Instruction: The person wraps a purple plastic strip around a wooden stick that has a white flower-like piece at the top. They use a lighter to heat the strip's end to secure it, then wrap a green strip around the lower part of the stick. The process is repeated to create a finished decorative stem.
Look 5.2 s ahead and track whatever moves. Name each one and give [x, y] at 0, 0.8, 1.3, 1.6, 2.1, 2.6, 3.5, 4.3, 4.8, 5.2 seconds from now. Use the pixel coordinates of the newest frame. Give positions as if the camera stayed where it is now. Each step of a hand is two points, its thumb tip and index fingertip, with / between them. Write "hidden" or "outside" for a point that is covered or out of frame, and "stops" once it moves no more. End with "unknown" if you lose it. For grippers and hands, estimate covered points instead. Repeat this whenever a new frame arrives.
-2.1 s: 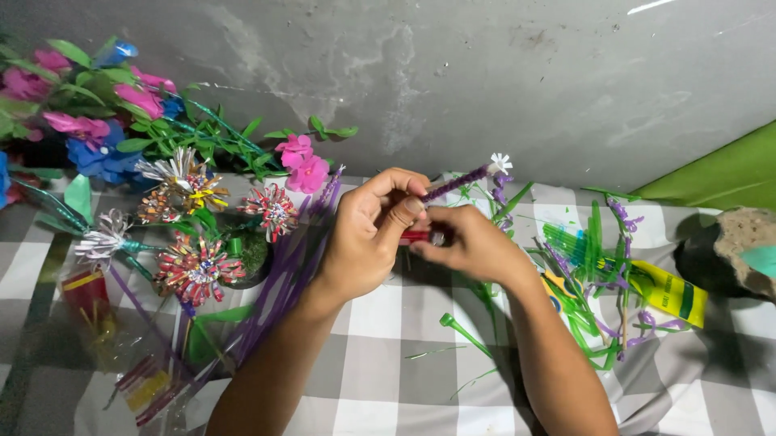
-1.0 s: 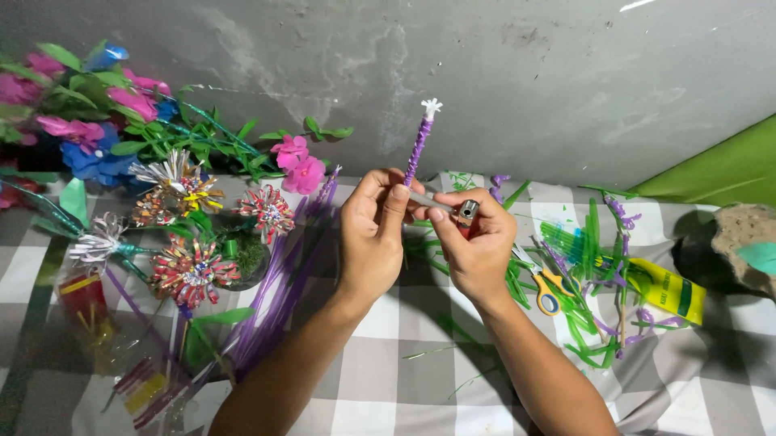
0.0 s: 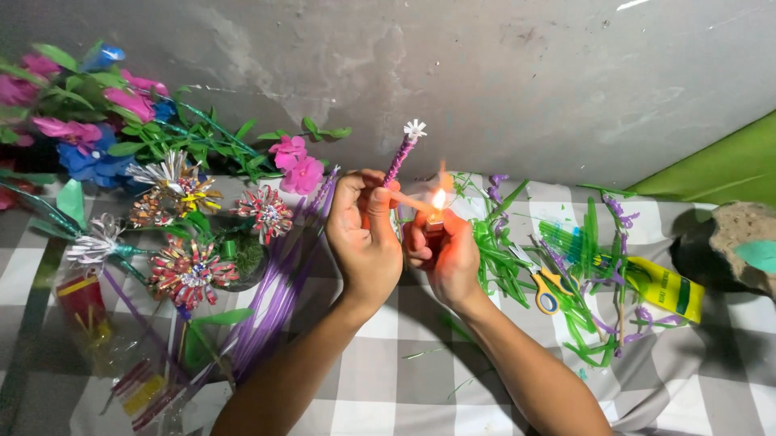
purple-wrapped wooden stick with white flower tip: [392, 173] [392, 174] [384, 172] [379, 173] [396, 178] [432, 197] [443, 200] [452, 205] [395, 166] [381, 160]
red lighter: [434, 234] [432, 232] [431, 229] [415, 248] [385, 288] stops
short translucent glue stick: [412, 202] [413, 204] [406, 200] [405, 202] [418, 213] [461, 210] [457, 208] [457, 226] [657, 274] [438, 223]
left hand: [377, 183]/[384, 184] [378, 183]/[385, 183] [372, 179]/[379, 181] [373, 181]/[378, 181] [397, 191]/[407, 191] [425, 205]/[427, 206] [431, 212]/[434, 210] [439, 213]/[440, 214] [389, 178]/[390, 172] [376, 168]/[380, 170]
right hand: [447, 209]/[422, 246] [445, 207]/[413, 244] [461, 204]/[410, 239] [398, 253]/[406, 272] [413, 223]/[421, 205] [455, 209]/[463, 199] [461, 203]/[455, 207] [470, 221]/[462, 220] [645, 283]/[628, 245] [450, 226]/[445, 224]

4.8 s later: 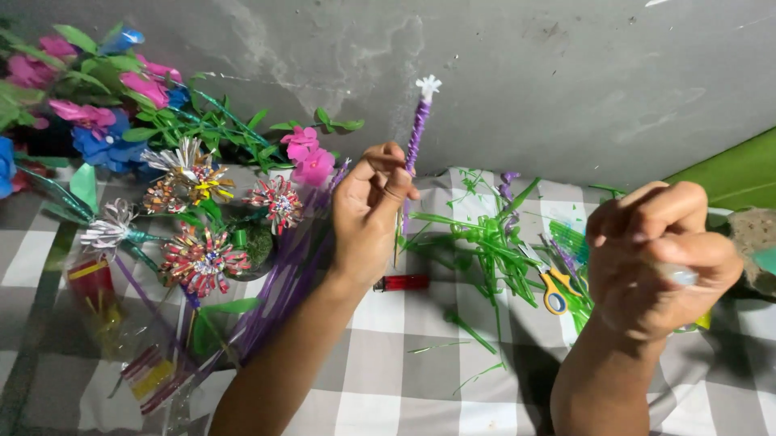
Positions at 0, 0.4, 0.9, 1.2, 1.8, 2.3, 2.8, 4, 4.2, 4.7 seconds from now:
purple-wrapped wooden stick with white flower tip: [411, 160] [397, 153] [413, 164] [405, 160] [411, 163] [430, 180] [419, 183] [423, 181] stops
short translucent glue stick: [681, 277] [450, 219] [417, 242] [401, 253] hidden hidden hidden hidden hidden hidden
left hand: [405, 171]/[406, 165] [392, 161]/[396, 163] [408, 172]/[410, 171] [400, 168]/[403, 164] [406, 171]/[409, 167] [428, 191]/[430, 185] [421, 187]/[423, 190] [421, 189]/[430, 194] [422, 189]/[429, 190] [425, 188]/[427, 184]
right hand: [668, 286]/[652, 247] [462, 222]/[457, 220] [402, 264]/[399, 258] [416, 256]/[413, 252] [410, 285]/[424, 283] [456, 213]/[459, 227] [433, 219]/[423, 209] [433, 220]/[434, 218] [438, 225]/[434, 223] [439, 221]/[441, 216]

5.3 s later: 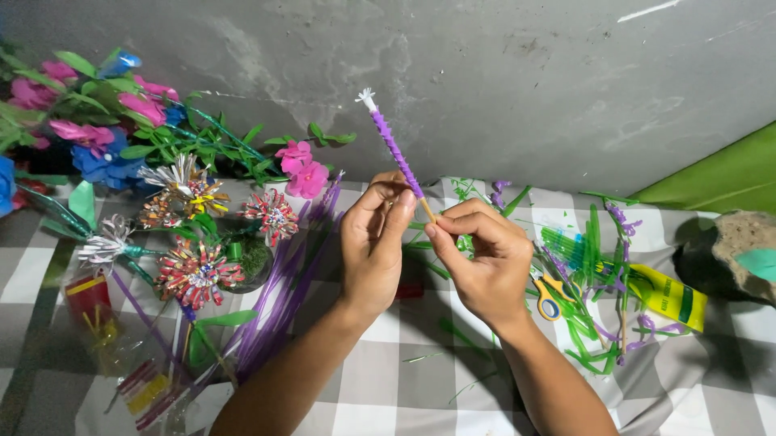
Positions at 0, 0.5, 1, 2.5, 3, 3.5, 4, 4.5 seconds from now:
purple-wrapped wooden stick with white flower tip: [417, 191] [421, 188] [418, 193] [412, 197] [416, 193] [417, 191] [434, 179] [454, 169]
left hand: [411, 198]/[416, 204] [406, 196]/[418, 202] [415, 199]/[431, 198] [411, 204]/[428, 201] [412, 198]/[424, 192] [411, 197]/[418, 194] [417, 201]/[425, 188] [392, 187]/[407, 225]
right hand: [427, 223]/[432, 223] [434, 215]/[434, 221] [441, 208]/[447, 221] [428, 226]/[427, 220] [431, 219]/[428, 219] [437, 212]/[434, 219] [458, 200]/[453, 211] [450, 189]/[449, 181]

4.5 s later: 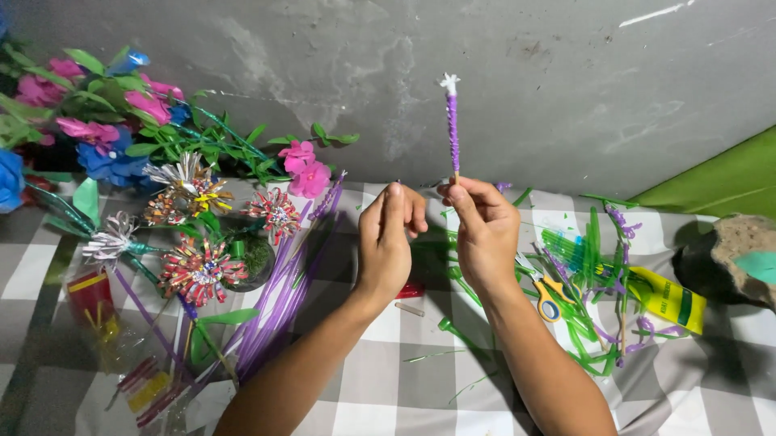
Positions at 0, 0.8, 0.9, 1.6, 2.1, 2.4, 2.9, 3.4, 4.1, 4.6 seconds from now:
purple-wrapped wooden stick with white flower tip: [456, 170] [409, 160] [415, 161] [416, 168] [437, 195] [420, 184] [412, 181] [400, 163] [366, 160] [371, 155]
green plastic straw leaf: hidden hidden hidden [454, 241] [460, 243] [466, 211] [462, 195] [458, 187] [419, 197] [410, 194]
left hand: [395, 186]/[410, 224] [418, 181]/[423, 177] [422, 183]/[425, 179] [410, 187]/[423, 198] [439, 239]/[428, 232] [441, 225]/[414, 219] [440, 211]/[419, 215] [401, 176]/[425, 177] [380, 172]/[389, 153] [392, 173]/[385, 153]
right hand: [452, 189]/[451, 181] [480, 232]/[481, 223] [467, 249]/[465, 241] [458, 249]/[448, 247] [477, 245]/[458, 231] [467, 249]/[491, 149] [440, 211]/[448, 212] [444, 209]/[443, 188] [421, 227]/[423, 206] [420, 225]/[422, 205]

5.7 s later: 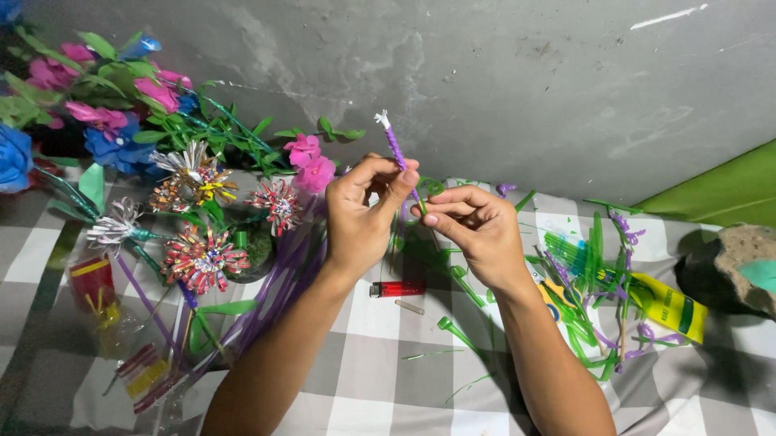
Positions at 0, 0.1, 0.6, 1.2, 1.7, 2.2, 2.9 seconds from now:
purple-wrapped wooden stick with white flower tip: [407, 179] [409, 182] [397, 176] [407, 179] [410, 180] [468, 168] [429, 140]
green plastic straw leaf: [427, 196] [427, 196] [411, 185] [418, 178] [421, 177] [458, 150] [431, 114]
left hand: [419, 170]/[416, 166] [422, 172]/[420, 166] [400, 164]/[387, 156] [408, 171]/[394, 166] [417, 175]/[405, 163] [462, 216]/[467, 212] [422, 183]/[432, 184]
right hand: [424, 219]/[429, 198] [427, 217]/[433, 198] [417, 218]/[422, 200] [423, 208]/[430, 192] [427, 209]/[432, 194] [466, 188]/[462, 170] [453, 231]/[448, 228]

